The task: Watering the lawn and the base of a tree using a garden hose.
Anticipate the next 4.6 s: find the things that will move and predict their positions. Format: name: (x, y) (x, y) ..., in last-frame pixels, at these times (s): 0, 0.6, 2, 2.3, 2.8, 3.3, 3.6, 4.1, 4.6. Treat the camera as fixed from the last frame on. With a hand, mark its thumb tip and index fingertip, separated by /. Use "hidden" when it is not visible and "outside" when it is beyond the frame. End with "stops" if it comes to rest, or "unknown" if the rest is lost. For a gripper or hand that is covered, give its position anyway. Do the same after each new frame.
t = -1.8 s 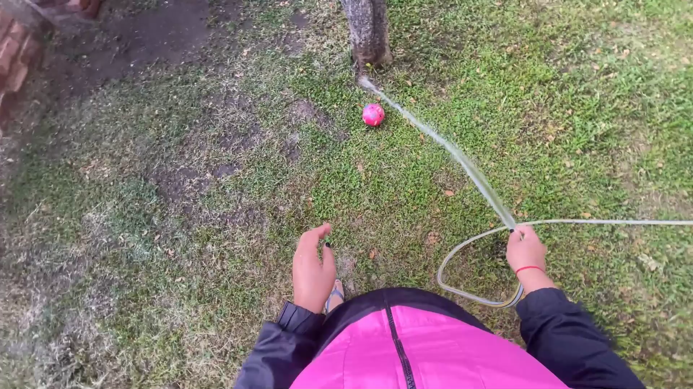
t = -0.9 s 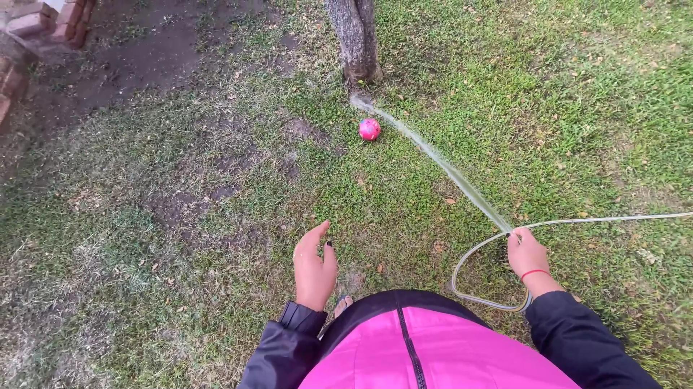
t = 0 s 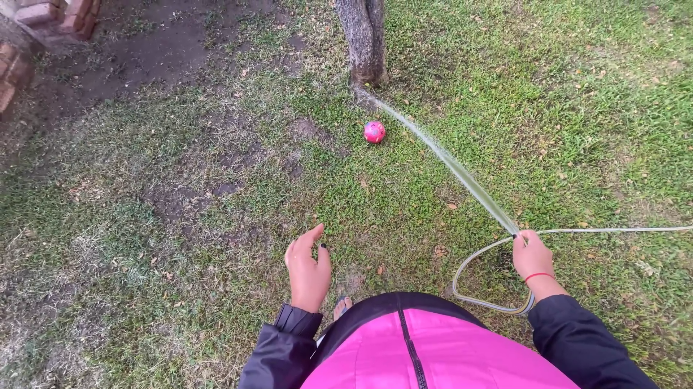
garden hose: (520, 310) (518, 310) (502, 283) (502, 281) (535, 323) (548, 347) (549, 360) (570, 331) (590, 300)
left hand: (319, 250)/(322, 226) (317, 250)/(319, 226) (307, 257)/(308, 234) (309, 258)/(309, 235) (329, 250)/(332, 230) (349, 238)/(356, 219) (353, 236)/(357, 218) (353, 236)/(361, 218) (346, 237)/(352, 219)
right hand: (514, 237)/(514, 236) (510, 237)/(509, 236) (492, 214)/(493, 213) (499, 213)/(498, 211) (548, 251)/(546, 248) (570, 273)/(567, 274) (584, 287)/(572, 292) (595, 256)/(588, 253) (623, 223)/(612, 219)

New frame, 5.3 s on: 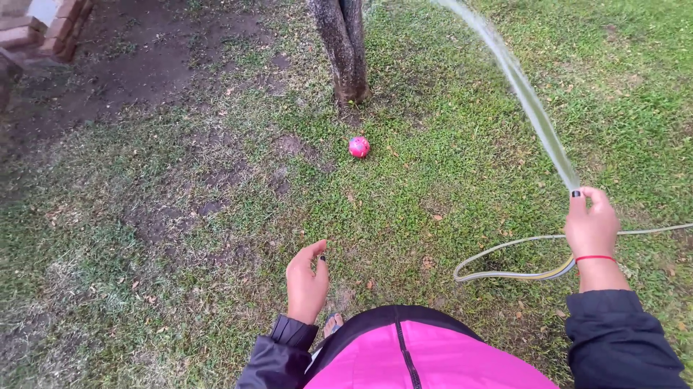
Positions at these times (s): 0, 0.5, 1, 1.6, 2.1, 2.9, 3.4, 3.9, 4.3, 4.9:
garden hose: (557, 272) (540, 255) (524, 248) (510, 249) (499, 269) (489, 276) (472, 268) (450, 220) (450, 222) (459, 225)
left hand: (317, 260)/(323, 242) (304, 269)/(308, 249) (291, 278)/(294, 257) (285, 278)/(289, 258) (286, 280)/(290, 260) (282, 292)/(284, 270) (276, 307)/(277, 284) (270, 313)/(271, 290) (264, 316)/(264, 293) (267, 307)/(268, 285)
right hand: (579, 194)/(573, 192) (557, 176)/(553, 174) (533, 169)/(529, 170) (514, 172)/(511, 169) (490, 196)/(488, 194) (468, 209)/(467, 206) (450, 209)/(447, 202) (423, 155)/(414, 142) (413, 152)/(411, 143) (434, 152)/(432, 150)

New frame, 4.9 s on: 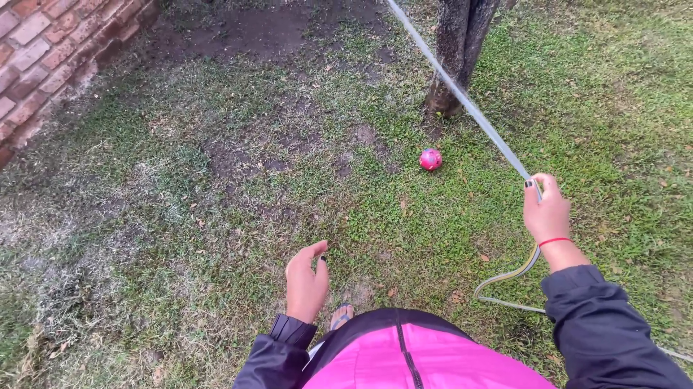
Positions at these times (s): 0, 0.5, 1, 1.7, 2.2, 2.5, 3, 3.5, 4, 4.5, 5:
garden hose: (527, 266) (530, 276) (528, 284) (532, 290) (534, 291) (534, 293) (534, 292) (534, 287) (528, 281) (526, 278) (523, 277)
right hand: (530, 184)/(528, 182) (531, 194)/(530, 192) (523, 203)/(518, 202) (542, 211)/(539, 207) (550, 213)/(548, 210) (550, 216)/(547, 213) (558, 216)/(554, 214) (560, 211)/(555, 212) (552, 208)/(548, 207) stops

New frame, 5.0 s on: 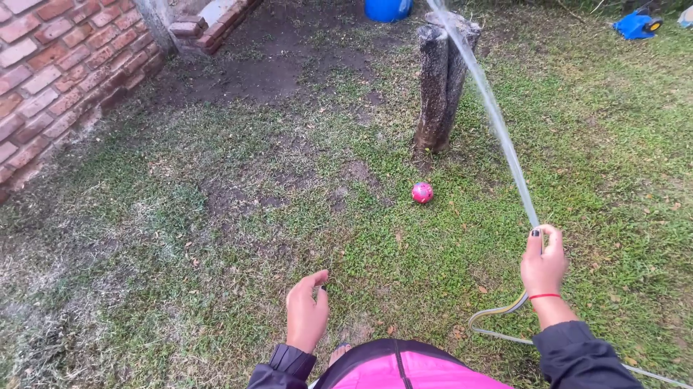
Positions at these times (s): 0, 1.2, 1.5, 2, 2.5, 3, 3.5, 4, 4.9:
garden hose: (518, 304) (499, 343) (492, 349) (484, 343) (485, 340) (486, 342) (486, 343) (486, 344) (485, 336)
left hand: (320, 290)/(325, 270) (318, 297)/(323, 277) (314, 302)/(320, 281) (308, 307)/(314, 287) (311, 308)/(316, 288) (313, 308)/(318, 287) (314, 308)/(318, 289) (311, 309)/(315, 290) (306, 323)/(309, 302)
right hand: (535, 232)/(532, 232) (484, 270)/(482, 266) (469, 280)/(466, 275) (463, 276)/(459, 273) (463, 274)/(461, 271) (461, 276)/(457, 273) (455, 281)/(451, 276) (452, 284)/(445, 278) (447, 274)/(443, 270)

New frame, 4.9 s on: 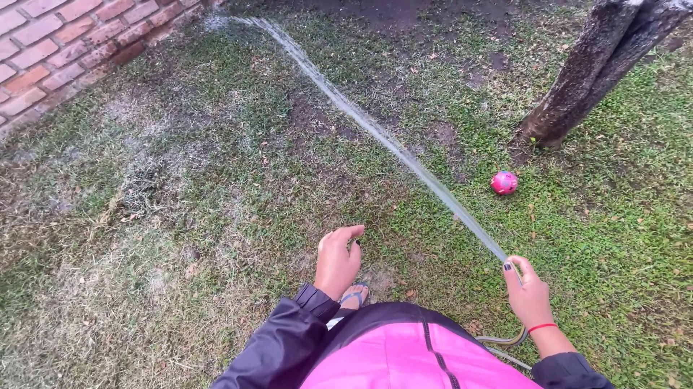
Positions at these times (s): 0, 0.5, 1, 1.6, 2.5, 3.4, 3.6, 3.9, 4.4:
garden hose: (519, 339) (527, 341) (532, 343) (537, 338) (534, 340) (536, 344) (536, 345) (535, 348) (533, 350)
right hand: (507, 266)/(503, 260) (525, 268)/(521, 265) (534, 269)/(529, 266) (549, 266)/(545, 262) (547, 267)/(545, 263) (554, 272)/(553, 267) (556, 274)/(553, 271) (552, 275)/(549, 272) (547, 275)/(545, 273)

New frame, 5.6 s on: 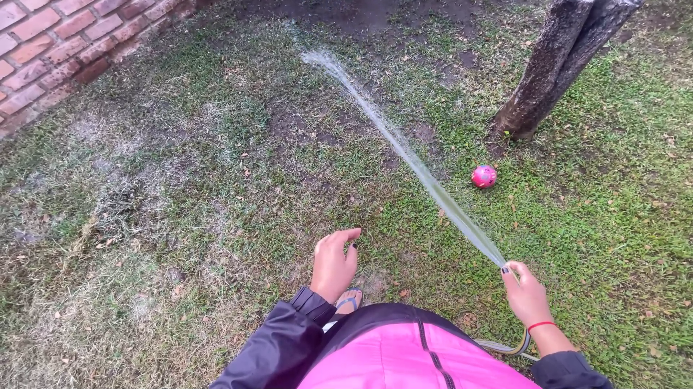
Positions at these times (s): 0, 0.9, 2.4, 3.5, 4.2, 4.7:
garden hose: (522, 346) (515, 346) (465, 342) (444, 350) (481, 352) (480, 351)
left hand: (351, 246)/(359, 231) (352, 253)/(362, 238) (283, 341)/(281, 317) outside/(250, 380) outside outside
right hand: (506, 271)/(502, 267) (490, 273)/(486, 269) (426, 280)/(423, 275) (393, 291)/(392, 285) (425, 303)/(421, 293) (424, 304)/(417, 301)

